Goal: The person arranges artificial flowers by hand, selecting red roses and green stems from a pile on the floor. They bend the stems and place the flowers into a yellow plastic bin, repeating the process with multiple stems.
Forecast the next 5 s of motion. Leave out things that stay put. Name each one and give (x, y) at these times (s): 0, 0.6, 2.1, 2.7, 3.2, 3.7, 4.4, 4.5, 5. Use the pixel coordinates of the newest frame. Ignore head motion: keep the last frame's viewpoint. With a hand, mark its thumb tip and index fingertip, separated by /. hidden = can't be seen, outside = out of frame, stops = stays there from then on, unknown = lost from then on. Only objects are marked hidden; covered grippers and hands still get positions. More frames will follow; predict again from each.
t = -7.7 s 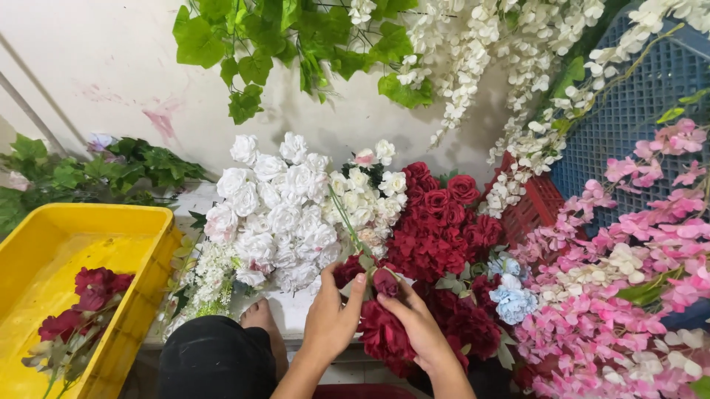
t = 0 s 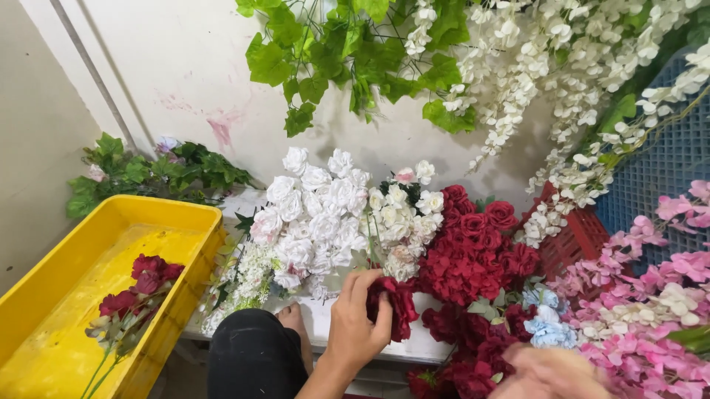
dark red artificial rose stem: (386, 297) (357, 289) (383, 345) (397, 366) (378, 302) (376, 298) (376, 300) stops
left hand: (384, 296)/(381, 275) (399, 335)/(393, 338) (392, 300)/(390, 291) (380, 289)/(384, 268) (352, 277)/(377, 271) (366, 275)/(375, 269) (368, 276)/(379, 271) (372, 277)/(382, 272) (350, 268)/(362, 259)
right hand: (484, 346)/(494, 331) (398, 317)/(374, 301) (405, 297)/(411, 266) (393, 312)/(390, 301) (382, 320)/(374, 317) (383, 316)/(373, 319) (383, 319)/(375, 324) (385, 316)/(377, 323) (390, 322)/(381, 320)

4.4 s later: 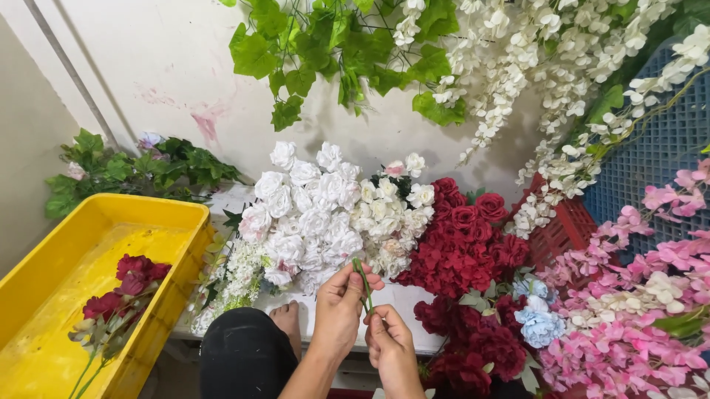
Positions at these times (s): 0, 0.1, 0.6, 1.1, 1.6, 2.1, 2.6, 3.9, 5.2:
dark red artificial rose stem: (368, 297) (370, 295) (371, 300) (457, 371) (509, 321) (442, 219) (420, 219) (417, 239) (403, 252)
left hand: (360, 273)/(371, 268) (363, 274)/(374, 269) (341, 265)/(353, 256) (330, 263)/(340, 260) (383, 299)/(379, 302) (374, 295)/(376, 297) (391, 301)/(403, 308) (395, 309)/(394, 294) (388, 298)/(384, 288)
right hand: (375, 315)/(368, 321) (377, 313)/(369, 320) (383, 318)/(373, 316) (387, 327)/(379, 320) (412, 308)/(403, 300) (415, 286)/(409, 271) (403, 290)/(396, 282) (395, 307)/(396, 292) (396, 302)/(394, 281)

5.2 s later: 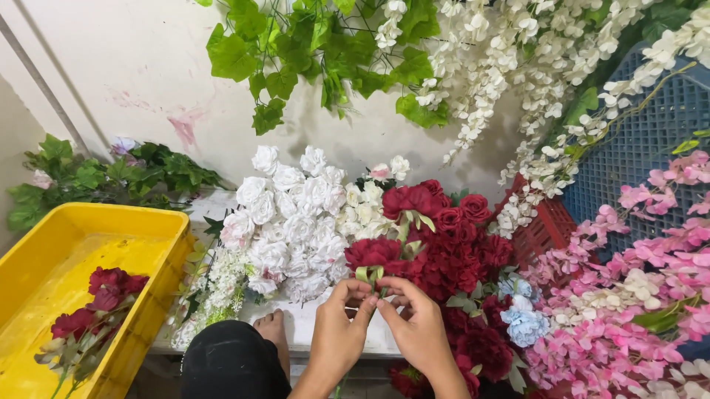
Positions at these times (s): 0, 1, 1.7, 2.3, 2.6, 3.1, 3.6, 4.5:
dark red artificial rose stem: (388, 255) (400, 265) (401, 259) (403, 249) (406, 255) (409, 258) (412, 262) (393, 255)
left hand: (373, 302)/(370, 292) (381, 320)/(382, 296) (384, 311)/(383, 301) (382, 309)/(379, 287) (385, 316)/(383, 291) (382, 309)/(381, 305) (386, 316)/(389, 307) (377, 319)/(374, 282)
right hand: (381, 306)/(380, 284) (400, 289)/(393, 286) (405, 293)/(399, 291) (394, 290)/(396, 293) (403, 283)/(404, 272) (406, 283)/(398, 287) (419, 271)/(407, 282) (396, 284)/(399, 274)

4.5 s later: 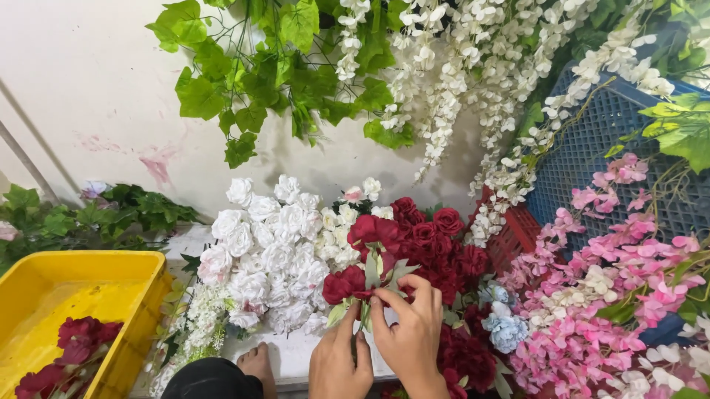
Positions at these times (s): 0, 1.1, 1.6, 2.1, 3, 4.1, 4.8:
dark red artificial rose stem: (369, 275) (370, 272) (369, 273) (335, 265) (270, 292) (256, 337) (222, 362)
left hand: (361, 340)/(355, 303) (360, 338)/(360, 311) (369, 336)/(365, 317) (341, 318)/(334, 299) (291, 337)/(285, 328) (221, 361)/(215, 343) (209, 387)/(205, 364)
right hand: (374, 302)/(376, 293) (373, 298)/(371, 287) (372, 293)/(370, 285) (359, 308)/(363, 292) (297, 333)/(270, 306) (276, 354)/(265, 347) (241, 380)/(246, 356)

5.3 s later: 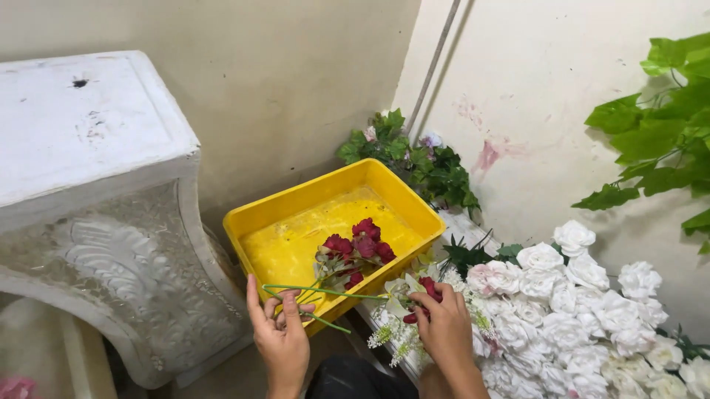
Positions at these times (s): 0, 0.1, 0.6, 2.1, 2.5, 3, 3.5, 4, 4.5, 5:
dark red artificial rose stem: (399, 297) (395, 294) (375, 256) (339, 265) (340, 262) (341, 264) (347, 258) (347, 258) (347, 258) hidden
left hand: (292, 302)/(258, 280) (282, 305)/(251, 284) (254, 333)/(248, 327) (289, 351)/(276, 327) (282, 349)/(281, 324) (301, 343)/(273, 317) (361, 320)/(328, 292) (425, 326)/(398, 278) outside outside
right hand: (416, 312)/(411, 300) (413, 308)/(407, 298) (384, 270)/(381, 264) (328, 349)/(304, 316) (326, 353)/(305, 313) (330, 339)/(311, 309) (352, 314)/(367, 271) (425, 327)/(446, 278) outside outside

